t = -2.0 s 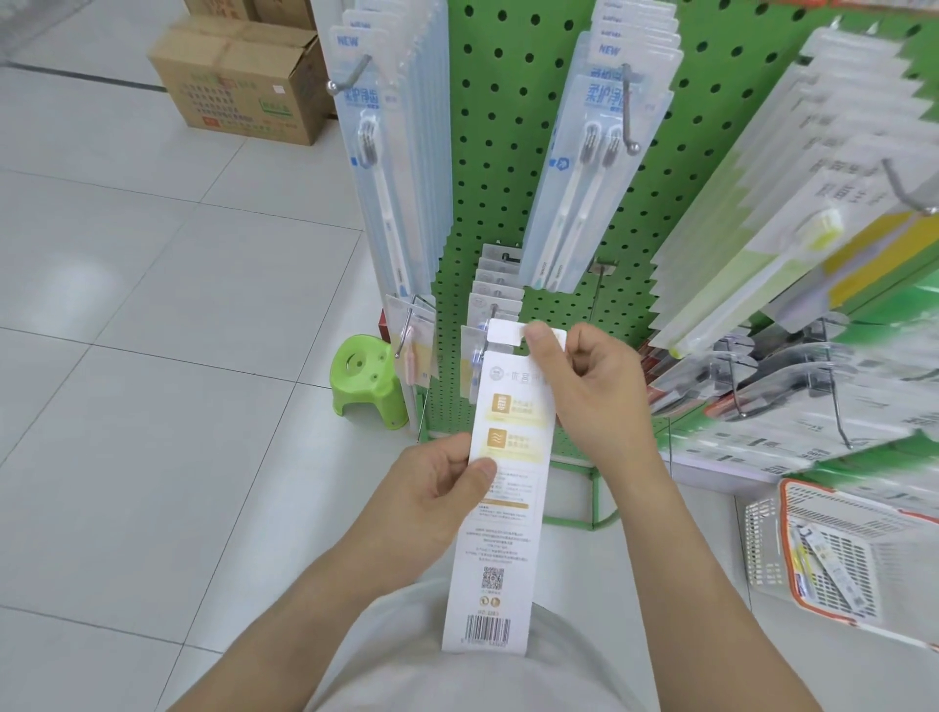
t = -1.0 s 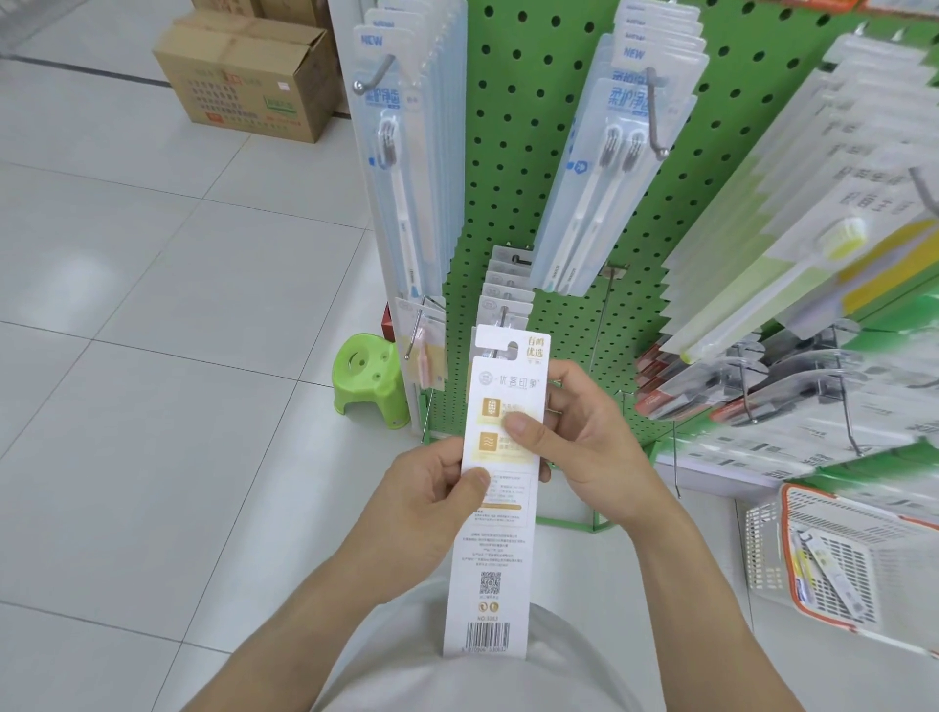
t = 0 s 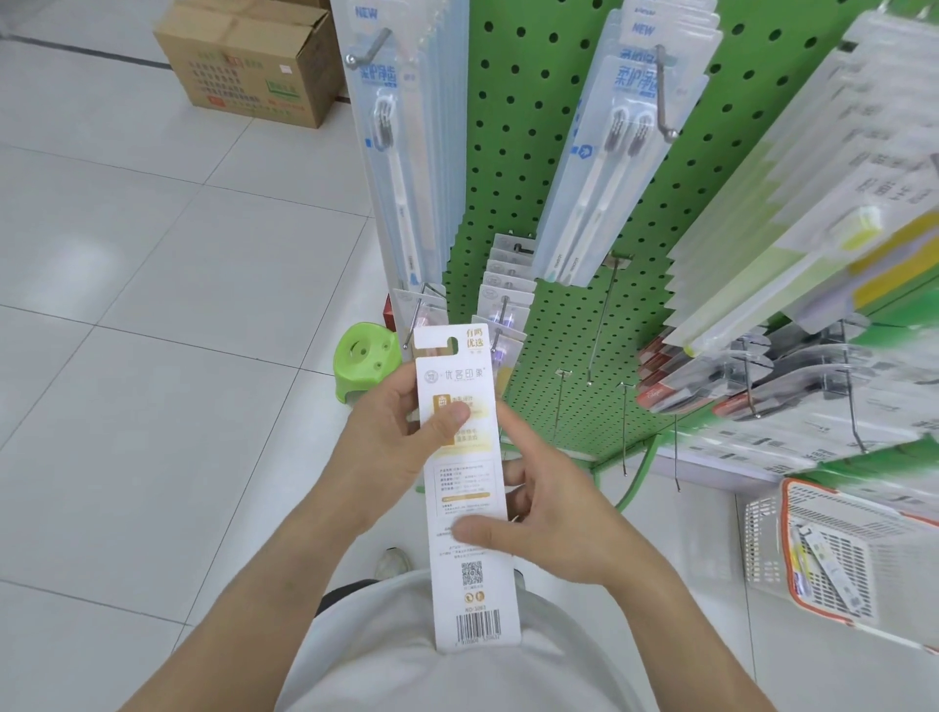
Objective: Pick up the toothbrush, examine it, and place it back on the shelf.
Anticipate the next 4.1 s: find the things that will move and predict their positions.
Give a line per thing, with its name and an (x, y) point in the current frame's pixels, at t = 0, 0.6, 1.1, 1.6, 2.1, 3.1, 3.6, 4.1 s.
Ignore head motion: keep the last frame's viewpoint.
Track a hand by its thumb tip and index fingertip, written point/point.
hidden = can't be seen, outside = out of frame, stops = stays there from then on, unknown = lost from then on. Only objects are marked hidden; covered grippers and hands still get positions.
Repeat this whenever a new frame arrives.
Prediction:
blue and purple toothbrush twin pack: (467, 487) (470, 484) (453, 439) (468, 445) (472, 441) (488, 445) (484, 441) (492, 412)
left hand: (465, 413)/(462, 372) (478, 470)/(465, 382) (464, 433)/(439, 359) (491, 456)/(453, 368) (490, 417)/(490, 426) (481, 395)/(475, 340) (474, 403)/(467, 350) (479, 354)/(500, 313)
right hand: (459, 523)/(470, 388) (472, 565)/(478, 408) (478, 567)/(482, 412) (486, 519)/(498, 410) (494, 526)/(495, 500) (513, 443)/(516, 423) (507, 443)/(509, 425) (512, 410)/(508, 416)

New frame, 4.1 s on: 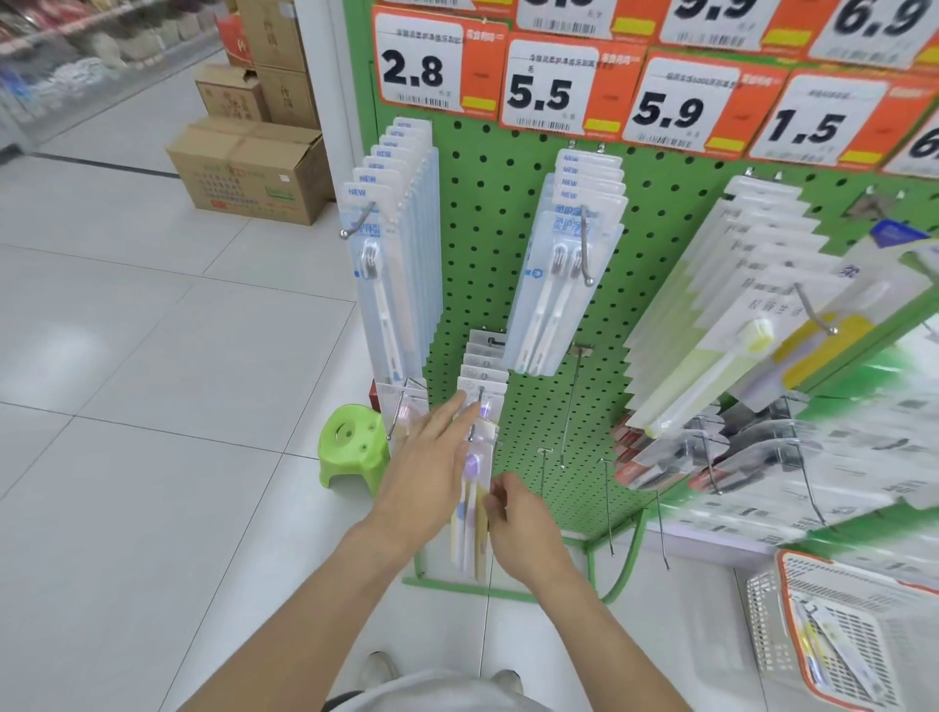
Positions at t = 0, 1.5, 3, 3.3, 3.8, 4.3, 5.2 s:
blue and purple toothbrush twin pack: (471, 499) (470, 460) stops
blue and purple toothbrush twin pack: hidden hidden (416, 432) (408, 495) (471, 572) (484, 606) (486, 599)
left hand: (457, 442)/(476, 403) (461, 384)/(460, 369) (388, 420)/(394, 412) (358, 417)/(359, 418) (410, 420)/(395, 398) (454, 457)/(454, 431) (464, 540)/(453, 436)
right hand: (492, 495)/(488, 502) (485, 420)/(475, 412) (489, 418)/(479, 413) (488, 418)/(489, 402) (470, 455)/(459, 466) (490, 453)/(492, 498) (499, 526)/(482, 481)

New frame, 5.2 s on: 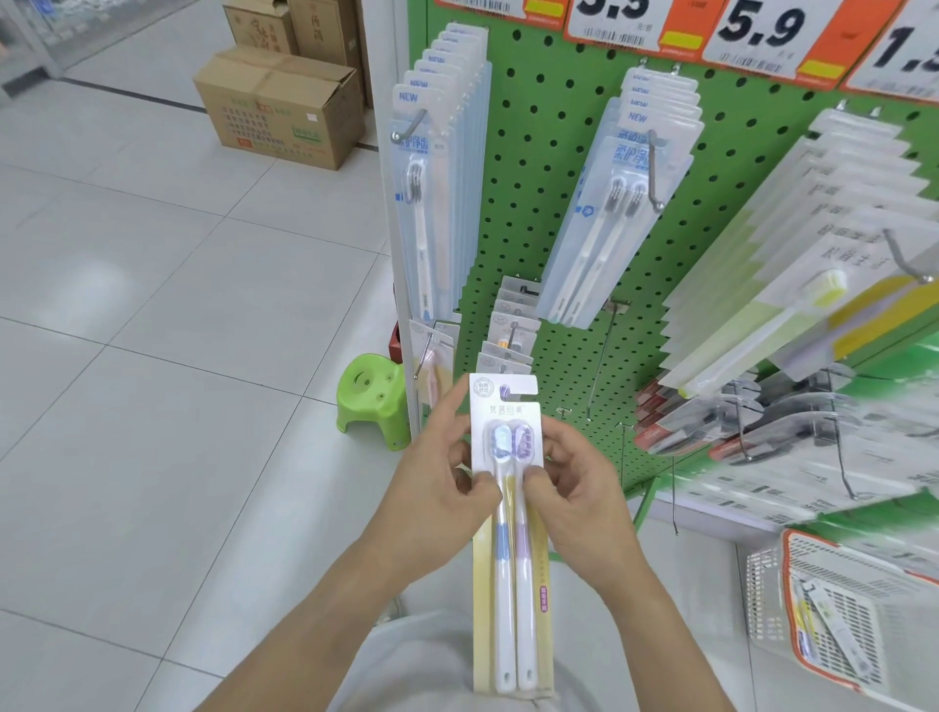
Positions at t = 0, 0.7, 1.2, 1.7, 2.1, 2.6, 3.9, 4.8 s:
blue and purple toothbrush twin pack: (511, 531) (518, 533) (498, 510) (516, 449) (512, 434) (510, 433) (513, 491) (497, 536)
left hand: (489, 477)/(484, 375) (501, 491)/(510, 420) (478, 516)/(474, 446) (483, 528)/(501, 474) (471, 529)/(493, 480) (488, 555)/(497, 473) (474, 513)/(508, 511) (491, 430)/(494, 422)
right hand: (524, 468)/(511, 422) (515, 487)/(518, 430) (525, 544)/(510, 493) (532, 537)/(530, 464) (520, 550)/(527, 450) (517, 541)/(525, 456) (506, 476)/(558, 408) (495, 467)/(499, 432)

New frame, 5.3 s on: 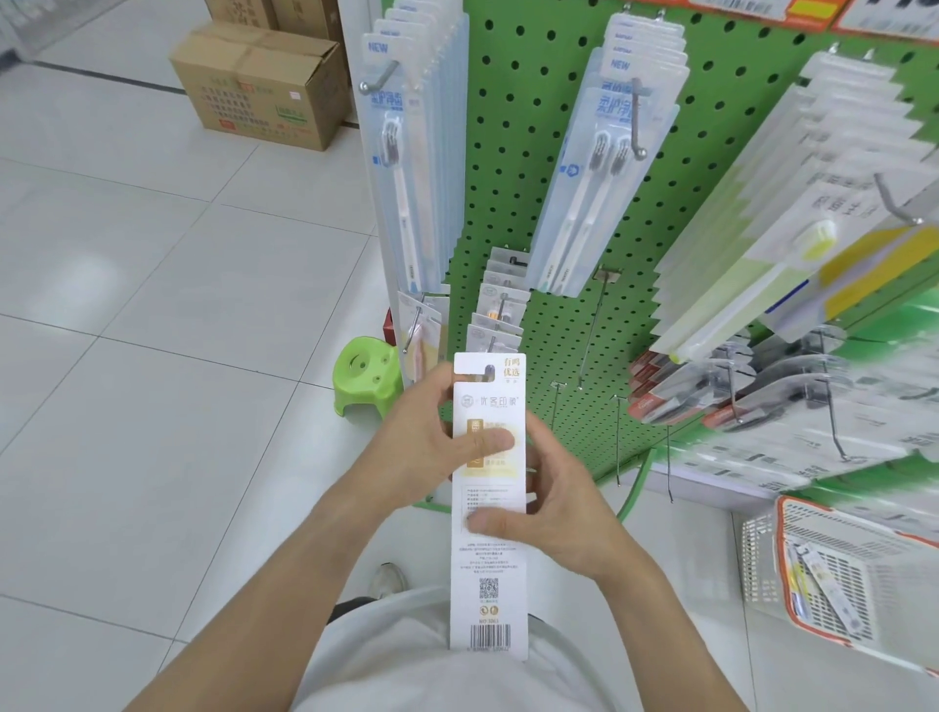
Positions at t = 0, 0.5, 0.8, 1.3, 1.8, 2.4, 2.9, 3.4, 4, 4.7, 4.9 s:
blue and purple toothbrush twin pack: (490, 502) (491, 501) (496, 494) (490, 436) (503, 415) (499, 440) (494, 448) (487, 425) (491, 378) (490, 368) (490, 368)
left hand: (506, 433)/(491, 378) (501, 449)/(485, 385) (501, 475)/(494, 416) (495, 440)/(468, 376) (500, 438)/(472, 372) (490, 449)/(502, 440) (475, 424)/(480, 401) (474, 411)/(480, 392) (471, 384)/(470, 392) (486, 299)/(502, 270) (477, 302)/(494, 295)
right hand: (469, 515)/(482, 409) (471, 552)/(486, 415) (482, 576)/(496, 431) (494, 553)/(494, 456) (510, 518)/(509, 439) (499, 502)/(510, 461) (488, 507)/(503, 462) (492, 469)/(493, 439) (512, 331)/(507, 303) (517, 331)/(509, 312) (515, 330)/(504, 314)

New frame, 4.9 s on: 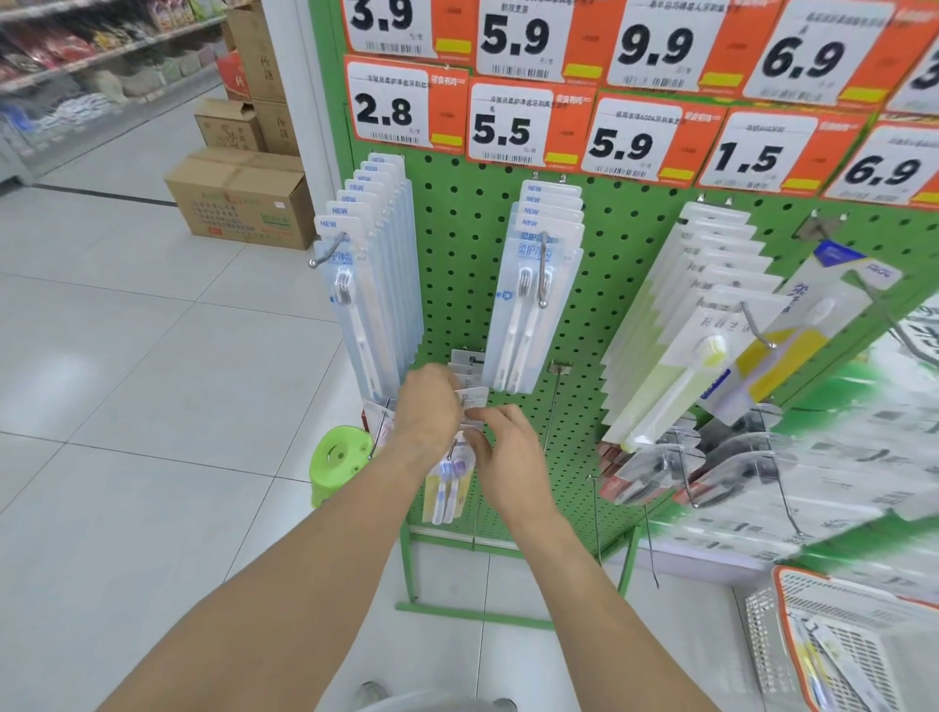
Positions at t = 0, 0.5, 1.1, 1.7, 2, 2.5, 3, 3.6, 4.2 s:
orange and gray toothbrush twin pack: hidden hidden (423, 397) (381, 448) (397, 498) (470, 590) (492, 597) (490, 591) (482, 576)
left hand: (439, 403)/(455, 394) (418, 401)/(443, 396) (416, 395)/(424, 385) (321, 395)/(331, 372) (344, 413)/(354, 403) (438, 452)/(439, 433) (468, 488)/(485, 483) (469, 539)/(486, 480) (460, 547)/(471, 497)
right hand: (475, 429)/(464, 414) (475, 425)/(468, 410) (468, 430)/(466, 405) (464, 427)/(468, 403) (470, 427)/(479, 399) (468, 470)/(469, 461) (499, 460)/(512, 474) (512, 506)/(500, 456) (496, 547)/(499, 477)

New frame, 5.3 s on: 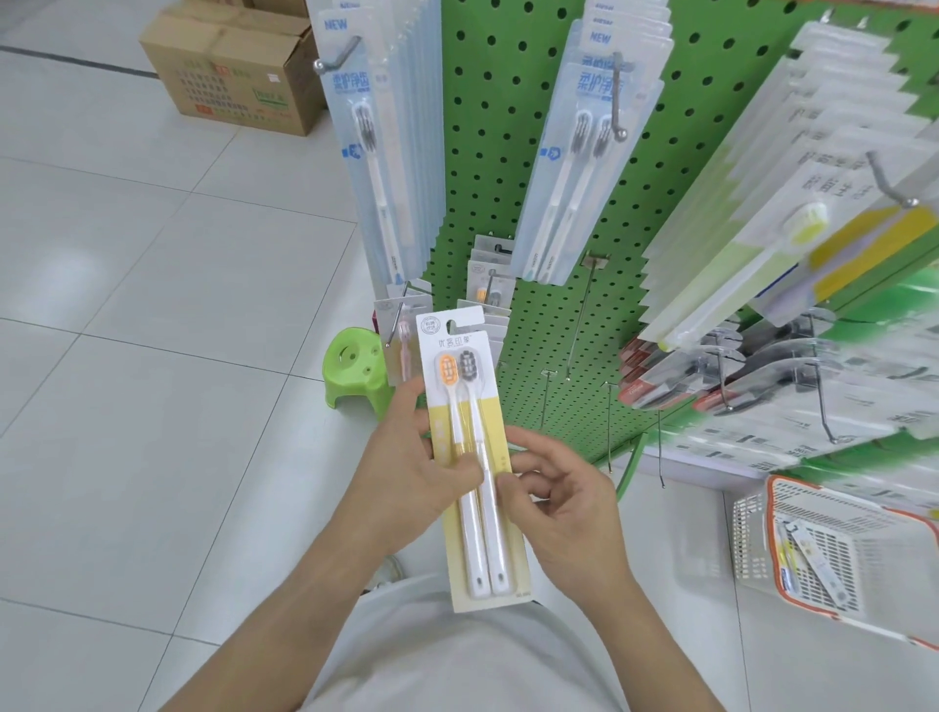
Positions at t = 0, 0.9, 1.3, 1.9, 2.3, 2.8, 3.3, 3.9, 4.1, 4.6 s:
orange and gray toothbrush twin pack: (474, 460) (497, 405) (506, 409) (496, 440) (501, 480) (507, 484) (511, 489) (492, 471) (476, 472) (450, 447)
left hand: (474, 457)/(453, 375) (463, 456)/(474, 428) (471, 506)/(487, 423) (478, 465)/(506, 468) (485, 450)/(491, 436) (496, 448)/(497, 448) (504, 497)/(502, 439) (502, 464)/(498, 429) (478, 410)/(482, 442) (447, 364)/(443, 403)
right hand: (499, 479)/(498, 432) (513, 499)/(526, 414) (524, 508)/(517, 427) (497, 465)/(520, 442) (526, 421)/(533, 410) (500, 408)/(529, 398) (510, 435)/(541, 412) (503, 450)/(512, 404) (475, 505)/(480, 416) (435, 542)/(445, 446)

